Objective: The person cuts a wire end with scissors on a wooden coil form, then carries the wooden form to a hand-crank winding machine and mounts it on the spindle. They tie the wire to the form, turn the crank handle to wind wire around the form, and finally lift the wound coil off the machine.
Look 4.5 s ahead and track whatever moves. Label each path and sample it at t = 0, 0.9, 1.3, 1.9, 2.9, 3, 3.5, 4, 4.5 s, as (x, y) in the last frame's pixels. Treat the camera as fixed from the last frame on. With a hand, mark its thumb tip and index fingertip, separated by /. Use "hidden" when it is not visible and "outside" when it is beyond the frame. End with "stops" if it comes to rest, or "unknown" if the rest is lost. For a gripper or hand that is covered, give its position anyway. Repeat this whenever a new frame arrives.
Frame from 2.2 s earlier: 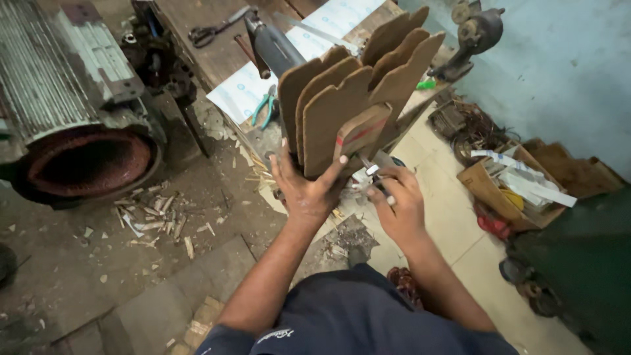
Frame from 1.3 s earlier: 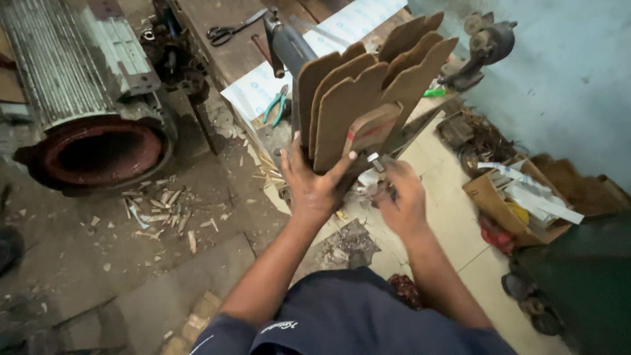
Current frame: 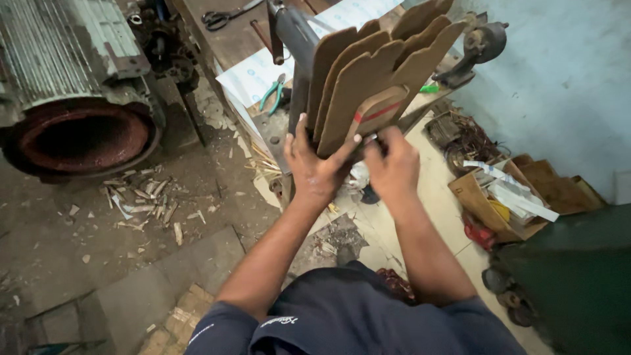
wooden coil form: (370, 84) (383, 90) (357, 117) (389, 81) (383, 108) (383, 109) (389, 112) (368, 107) (368, 107)
metal wrench: (376, 144) (392, 141) (392, 145) (392, 152) hidden hidden hidden hidden hidden
left hand: (352, 158)/(355, 138) (350, 144)/(359, 140) (355, 149)/(370, 146) (364, 157)/(352, 133) (468, 27)/(453, 77) (469, 27)/(450, 75) (471, 24)/(462, 75) outside (274, 34)/(296, 54)
right hand: (370, 142)/(379, 140) (384, 141)/(390, 145) (406, 128)/(397, 132) (383, 155)/(396, 145) (368, 173)/(383, 156) (370, 175)/(384, 155) (386, 182)/(385, 169) (322, 206)/(330, 199) (353, 140)/(368, 136)

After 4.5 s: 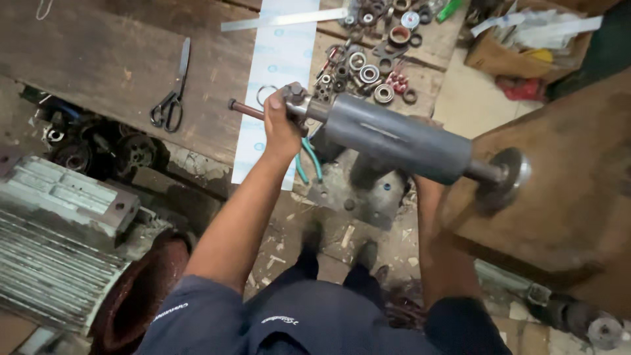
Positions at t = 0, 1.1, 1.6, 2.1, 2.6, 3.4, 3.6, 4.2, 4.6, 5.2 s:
metal wrench: hidden (462, 225) (472, 222) (484, 251) (489, 284) outside outside hidden hidden hidden
winding machine crank handle: (284, 116) (295, 123) (301, 126) (304, 125) (302, 124) (268, 107) (262, 106) (259, 106) (261, 110) (270, 104)
left hand: (271, 95)/(299, 88) (242, 65)/(273, 67) (244, 60)/(276, 65) (248, 70)/(278, 60) (248, 70)/(276, 60) (233, 96)/(265, 85) (224, 105)/(255, 87) (225, 111)/(259, 99) (224, 106)/(257, 93) (246, 79)/(266, 69)
right hand: (413, 126)/(427, 111) (443, 257)/(464, 247) (454, 240)/(479, 229) (466, 261)/(490, 248) (444, 306)/(496, 287) outside outside (553, 53)/(533, 61) (507, 75)/(488, 77) (585, 117)/(577, 107)

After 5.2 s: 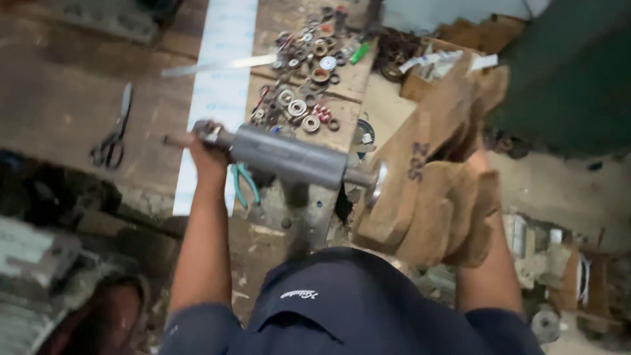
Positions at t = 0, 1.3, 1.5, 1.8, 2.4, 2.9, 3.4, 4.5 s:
winding machine crank handle: (202, 140) (211, 155) (205, 156) (228, 159) hidden hidden hidden hidden
left hand: (183, 120)/(203, 110) (220, 147)/(253, 140) (233, 154)/(261, 146) (257, 156)/(268, 144) (247, 349)/(277, 343) (221, 354)/(235, 344) outside/(237, 345) (253, 336)/(253, 333)
right hand: (467, 136)/(462, 129) (354, 167)/(364, 158) (353, 157)/(362, 148) (349, 208)/(362, 206) outside outside outside outside

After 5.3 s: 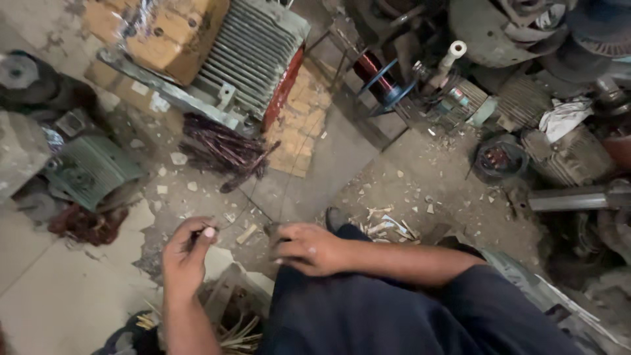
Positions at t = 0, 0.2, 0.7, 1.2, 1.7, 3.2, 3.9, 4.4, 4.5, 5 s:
thin copper wire: (225, 226) (206, 227) (114, 295) (81, 303) (108, 347) outside outside outside outside outside
left hand: (210, 231)/(211, 224) (180, 241)/(182, 233) (80, 292)/(77, 285) (53, 319)/(50, 313) outside outside outside outside outside outside
right hand: (286, 263)/(276, 256) (247, 275)/(225, 273) (152, 280)/(133, 285) (112, 287)/(89, 295) (145, 318)/(129, 327) (133, 336)/outside (143, 323)/(127, 331) (172, 314)/(163, 316) (176, 336)/(160, 339) outside

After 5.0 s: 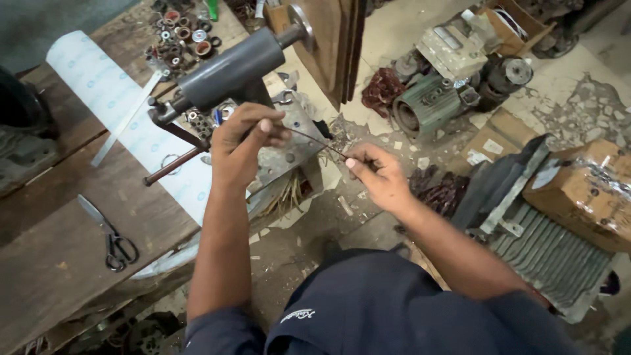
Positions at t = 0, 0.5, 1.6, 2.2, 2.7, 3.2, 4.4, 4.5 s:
thin copper wire: (317, 142) (350, 168) (393, 173) (417, 172) (413, 165) (409, 164) stops
left hand: (268, 123)/(277, 117) (336, 175)/(343, 144) (375, 172)/(377, 181) (375, 163)/(383, 169) (387, 164)/(397, 166) (387, 169)/(396, 168) stops
right hand: (351, 164)/(349, 161) (355, 177)/(352, 172) (408, 172)/(407, 161) (440, 181)/(444, 168) (423, 161)/(413, 161) (418, 162)/(411, 164) (413, 165)/(407, 166) (413, 163)/(406, 163)

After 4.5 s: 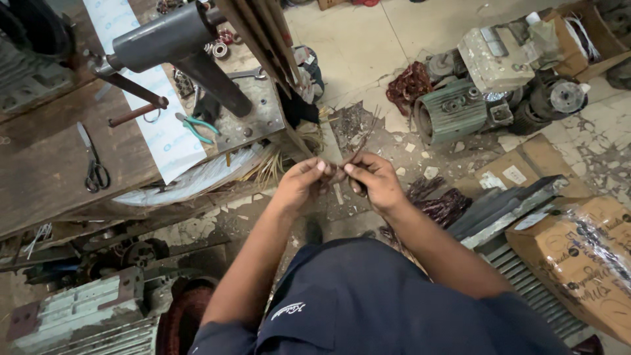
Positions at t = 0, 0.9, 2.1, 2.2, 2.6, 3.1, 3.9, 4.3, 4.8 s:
thin copper wire: (341, 166) (333, 167) (324, 174) (324, 174) (328, 169) (330, 165) (338, 167) stops
left hand: (322, 164)/(329, 171) (310, 156)/(318, 164) (305, 187)/(313, 169) (312, 182)/(312, 169) (305, 165)/(315, 165) (311, 162)/(317, 161) (328, 160)/(336, 171) (318, 159)/(324, 161) (323, 152)/(323, 163)
right hand: (349, 167)/(344, 165) (342, 164)/(338, 161) (336, 174)/(337, 176) (336, 175)/(335, 177) (342, 170)/(341, 172) (344, 165)/(343, 167) (348, 168)/(347, 170) (352, 161)/(349, 163) (350, 164)/(349, 164)

